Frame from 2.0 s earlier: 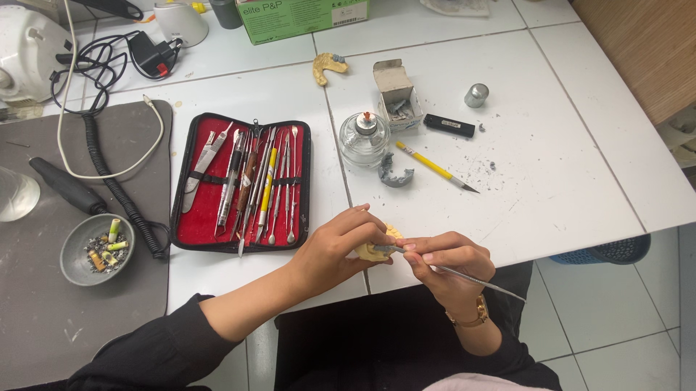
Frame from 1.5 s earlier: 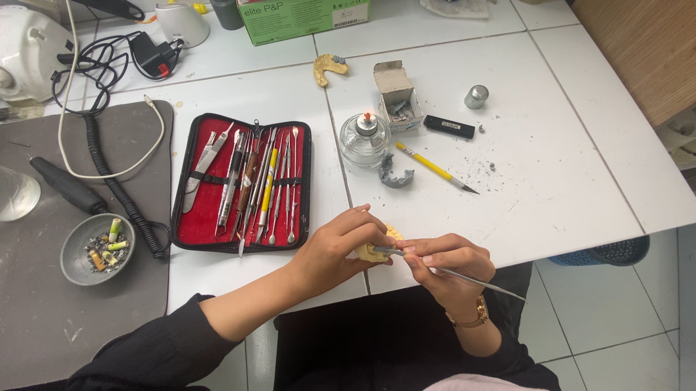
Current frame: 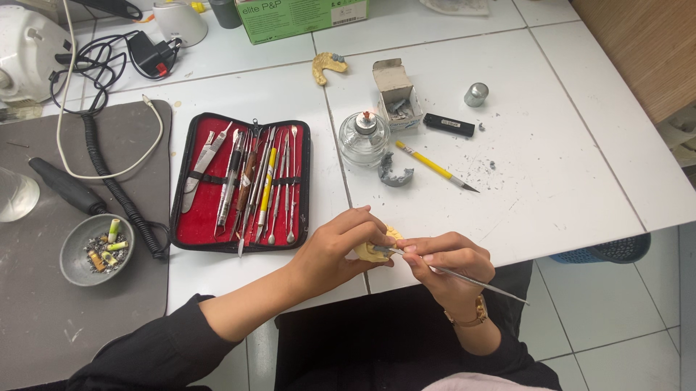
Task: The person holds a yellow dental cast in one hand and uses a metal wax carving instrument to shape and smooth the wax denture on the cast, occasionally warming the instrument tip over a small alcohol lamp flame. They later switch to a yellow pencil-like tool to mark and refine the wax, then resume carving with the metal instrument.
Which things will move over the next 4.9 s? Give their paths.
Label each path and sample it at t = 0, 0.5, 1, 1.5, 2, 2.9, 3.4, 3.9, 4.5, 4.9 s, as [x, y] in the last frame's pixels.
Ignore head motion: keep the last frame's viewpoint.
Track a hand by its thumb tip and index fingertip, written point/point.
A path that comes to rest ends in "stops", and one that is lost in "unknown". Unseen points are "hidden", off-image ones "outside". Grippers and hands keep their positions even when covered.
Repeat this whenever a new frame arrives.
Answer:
yellow dental cast with gray wax: [376, 247] [376, 248] [380, 241] [387, 252] [384, 250] [381, 251] [383, 250] [385, 252] [392, 248] [485, 323]
metal wax carving instrument: [454, 274] [453, 280] [457, 270] [471, 281] [467, 280] [462, 281] [463, 284] [465, 285] [488, 285] outside
left hand: [387, 265]/[383, 243] [385, 267]/[381, 244] [390, 259]/[387, 237] [402, 276]/[395, 243] [400, 277]/[389, 240] [397, 275]/[387, 240] [399, 276]/[389, 239] [402, 283]/[391, 243] [413, 273]/[397, 239] [521, 367]/[499, 315]
right hand: [407, 254]/[426, 257] [406, 258]/[424, 261] [411, 250]/[430, 252] [423, 257]/[442, 259] [417, 255]/[436, 258] [413, 259]/[432, 257] [415, 259]/[433, 259] [421, 258]/[438, 260] [439, 253]/[456, 252] [521, 313]/[511, 297]

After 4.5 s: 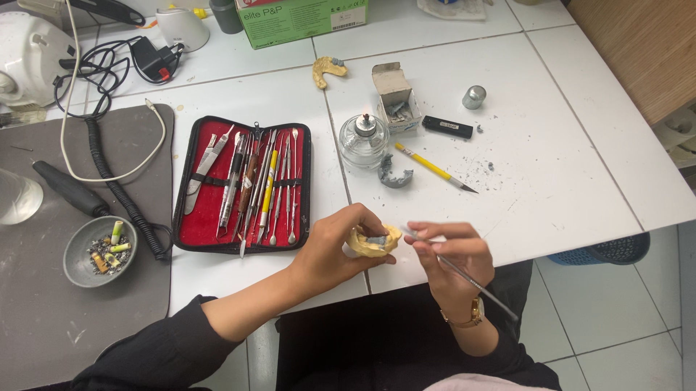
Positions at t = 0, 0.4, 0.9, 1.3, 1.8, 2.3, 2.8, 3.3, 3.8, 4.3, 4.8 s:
yellow dental cast with gray wax: [374, 241] [450, 301] [348, 242] [342, 243] [314, 238] [319, 241] [331, 257] [347, 247] [332, 251] [339, 250] [342, 246]
metal wax carving instrument: [460, 273] [556, 365] [425, 274] [433, 272] [415, 268] [413, 269] [417, 268] [414, 275] [420, 295] [425, 285] [440, 258]
left hand: [394, 263]/[379, 232] [482, 339]/[462, 294] [371, 266]/[352, 232] [366, 263]/[345, 231] [343, 248]/[311, 231] [331, 257]/[315, 250] [330, 261]/[332, 256] [329, 252]/[340, 239] [337, 257]/[332, 213] [360, 284]/[356, 222] [362, 285]/[355, 222]
right hand: [416, 245]/[432, 243] [483, 293]/[470, 276] [387, 231]/[383, 196] [392, 232]/[388, 206] [380, 237]/[391, 238] [375, 236]/[388, 230] [378, 240]/[384, 231] [366, 254]/[384, 237] [366, 273]/[387, 257] [383, 260]/[398, 248] [394, 243]/[402, 235]

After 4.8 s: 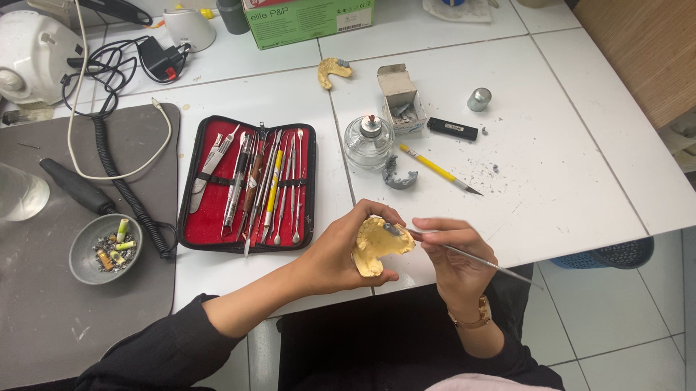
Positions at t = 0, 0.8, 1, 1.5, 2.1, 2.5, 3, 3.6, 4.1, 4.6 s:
metal wax carving instrument: [471, 256] [459, 265] stops
left hand: [398, 281]/[390, 221] [385, 271]/[391, 226] stops
right hand: [426, 241]/[434, 234] [410, 247]/[429, 242] [409, 250]/[428, 245] [410, 250]/[428, 245] [415, 252]/[433, 246] [411, 251]/[431, 247] stops

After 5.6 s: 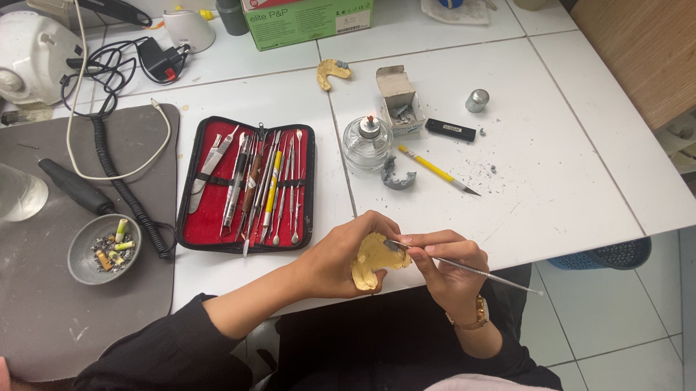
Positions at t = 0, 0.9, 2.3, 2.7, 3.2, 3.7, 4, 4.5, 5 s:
yellow dental cast with gray wax: [377, 256] [368, 245] [369, 199] [371, 207] [371, 208] [368, 206] [357, 203] stops
metal wax carving instrument: [465, 267] [477, 248] [420, 139] [420, 137] [420, 140] [434, 155] [429, 199] [427, 204] [426, 206]
left hand: [383, 278]/[390, 237] [381, 268]/[382, 226] [388, 221]/[375, 178] [392, 237]/[376, 185] [387, 238]/[381, 189] [386, 232]/[378, 184] [379, 229]/[366, 180] [374, 226]/[365, 182] [372, 226]/[366, 184]
right hand: [413, 252]/[430, 247] [436, 224]/[449, 219] [387, 129]/[400, 121] [386, 129]/[400, 122] [384, 132]/[394, 124] [392, 157]/[398, 146] [387, 194]/[397, 191] [383, 198]/[394, 195] [380, 200]/[390, 198]

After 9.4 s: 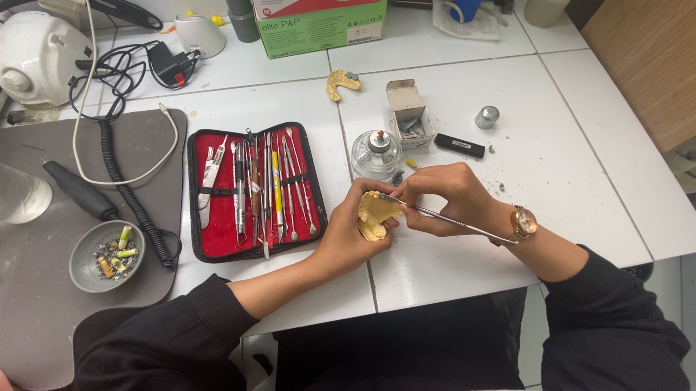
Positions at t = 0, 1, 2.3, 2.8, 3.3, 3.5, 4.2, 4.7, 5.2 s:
metal wax carving instrument: [448, 219] [441, 171] [436, 162] [435, 163] [448, 180] [438, 169] [448, 174] [451, 175] [514, 152]
right hand: [403, 208]/[415, 208] [409, 163]/[411, 152] [409, 153]/[426, 148] [407, 155]/[425, 150] [415, 189]/[416, 176] [411, 189]/[412, 180] [411, 192]/[425, 182] [413, 190]/[426, 182] [479, 158]/[495, 149]

